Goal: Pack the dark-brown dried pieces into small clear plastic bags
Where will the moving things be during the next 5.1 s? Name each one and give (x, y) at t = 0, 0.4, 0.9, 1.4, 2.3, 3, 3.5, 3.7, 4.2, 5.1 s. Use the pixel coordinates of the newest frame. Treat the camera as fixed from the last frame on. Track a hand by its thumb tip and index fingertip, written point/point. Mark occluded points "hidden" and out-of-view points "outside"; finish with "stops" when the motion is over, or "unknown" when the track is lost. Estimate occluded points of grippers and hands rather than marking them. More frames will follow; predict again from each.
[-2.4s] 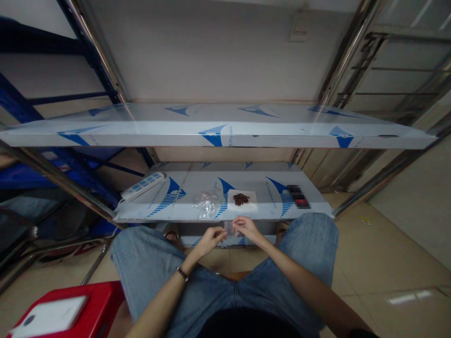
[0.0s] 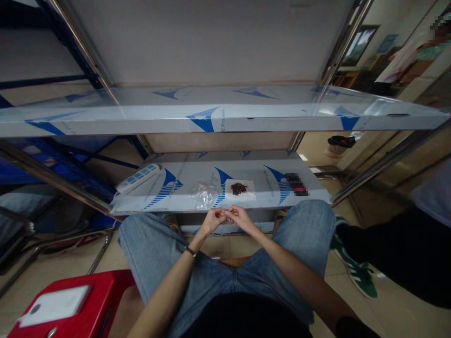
small clear plastic bag: (227, 217) (228, 217) (229, 215) (227, 214) (232, 214) (231, 209) (229, 211) (228, 209) (219, 205) (235, 178)
left hand: (230, 216)/(227, 218) (231, 215)/(229, 218) (225, 218)/(224, 222) (226, 213)/(225, 218) (230, 215)/(231, 216) (225, 208)/(225, 210) (234, 216)/(233, 215) (233, 216)/(231, 216) (228, 208)/(225, 208) (231, 183)/(233, 182)
right hand: (226, 213)/(228, 215) (227, 212)/(230, 215) (232, 216)/(234, 218) (227, 211)/(228, 214) (230, 210)/(229, 208) (232, 203)/(231, 203) (230, 206)/(228, 206) (232, 204)/(231, 203) (240, 195)/(240, 195) (254, 189)/(253, 190)

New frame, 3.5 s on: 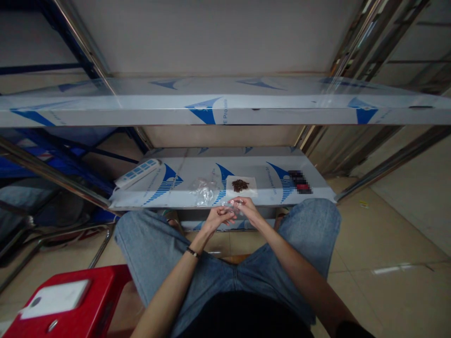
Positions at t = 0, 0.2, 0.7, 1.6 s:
small clear plastic bag: (230, 208) (229, 206) (220, 202) (236, 174)
left hand: (235, 214)/(234, 212) (234, 213)/(232, 213) (229, 205)/(225, 205) (232, 179)/(235, 178)
right hand: (231, 203)/(229, 203) (233, 201)/(232, 200) (242, 192)/(241, 192) (256, 186)/(256, 187)

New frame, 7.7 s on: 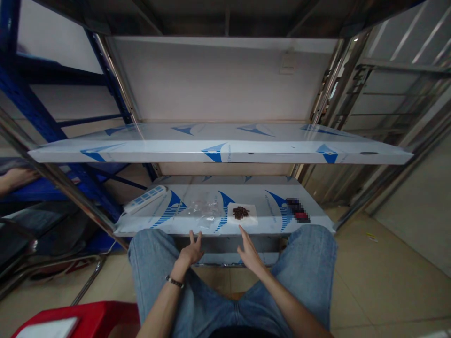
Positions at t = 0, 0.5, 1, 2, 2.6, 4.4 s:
small clear plastic bag: hidden (207, 220) (209, 221) (210, 222) (222, 231) (226, 242)
left hand: (202, 252)/(200, 233) (204, 238)/(208, 222) (208, 236)/(215, 228) (212, 225)/(215, 224) (220, 227)/(222, 228) unknown
right hand: (241, 248)/(239, 225) (237, 252)/(236, 230) (240, 249)/(237, 229) (239, 250)/(232, 241) (236, 240)/(232, 238) (233, 242)/(231, 242)

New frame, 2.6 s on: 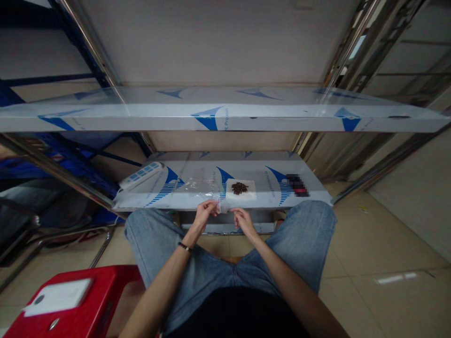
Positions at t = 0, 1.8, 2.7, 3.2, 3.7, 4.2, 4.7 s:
small clear plastic bag: (221, 207) (224, 216) (229, 220) (226, 226) (224, 234) (225, 225) (224, 219)
right hand: (234, 214)/(230, 212) (231, 216)/(229, 216) (227, 222)/(223, 222) (229, 232)/(223, 236) (230, 237)/(221, 240) (233, 225)/(221, 225) (253, 193)/(249, 188)

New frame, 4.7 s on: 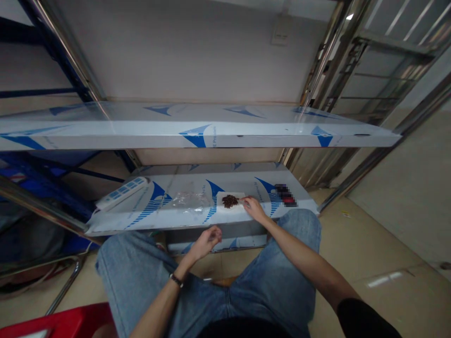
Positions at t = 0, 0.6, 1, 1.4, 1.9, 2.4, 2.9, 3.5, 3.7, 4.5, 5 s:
small clear plastic bag: (215, 236) (217, 237) (220, 233) (220, 234) (220, 236) (219, 237) (219, 236) (220, 232) (220, 232) (222, 235) (221, 226)
small thin spoon: (241, 199) (240, 199) (239, 199) (239, 200) (239, 199) (239, 199) (240, 197) (225, 226) (227, 221) (237, 200) (238, 199)
left hand: (221, 238)/(221, 237) (227, 240)/(223, 238) (228, 236)/(225, 233) (229, 239)/(226, 236) (229, 240)/(226, 237) (230, 242)/(226, 239) (229, 240)/(226, 237) (228, 236)/(227, 232) (229, 236)/(228, 233) (230, 241)/(229, 236) (229, 230)/(228, 227)
right hand: (245, 205)/(240, 200) (242, 204)/(237, 201) (240, 204)/(237, 203) (239, 204)/(238, 205) (239, 205)/(237, 203) (237, 205)/(237, 203) (239, 200)/(239, 198) (222, 232)/(222, 233) (225, 222)/(225, 224) (235, 205)/(235, 203) (239, 203)/(236, 203)

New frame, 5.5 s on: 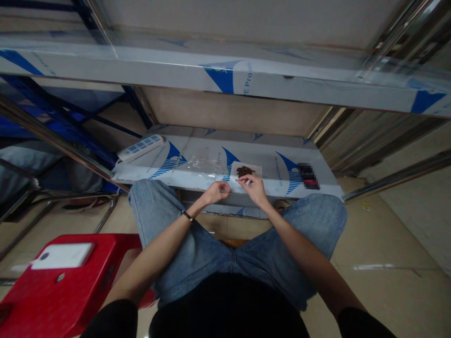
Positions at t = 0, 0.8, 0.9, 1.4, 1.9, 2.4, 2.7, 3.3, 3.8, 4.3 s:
small clear plastic bag: (224, 190) (227, 191) (227, 191) (224, 192) (226, 193) (228, 196) (230, 197) stops
small thin spoon: (242, 180) (253, 171) (253, 172) (254, 172) (254, 172) hidden hidden hidden hidden hidden
left hand: (231, 196)/(230, 193) (234, 191)/(232, 192) (233, 190)/(232, 191) (229, 187)/(228, 187) (232, 189)/(231, 189) (235, 193)/(234, 193) (239, 197)/(238, 196) stops
right hand: (240, 181)/(239, 182) (250, 177)/(249, 175) (249, 177)/(248, 175) (247, 178)/(247, 177) (247, 180)/(246, 178) (244, 178)/(242, 176) (232, 186)/(233, 187) (230, 189)/(231, 189) (230, 190)/(231, 192) (230, 194)/(231, 194)

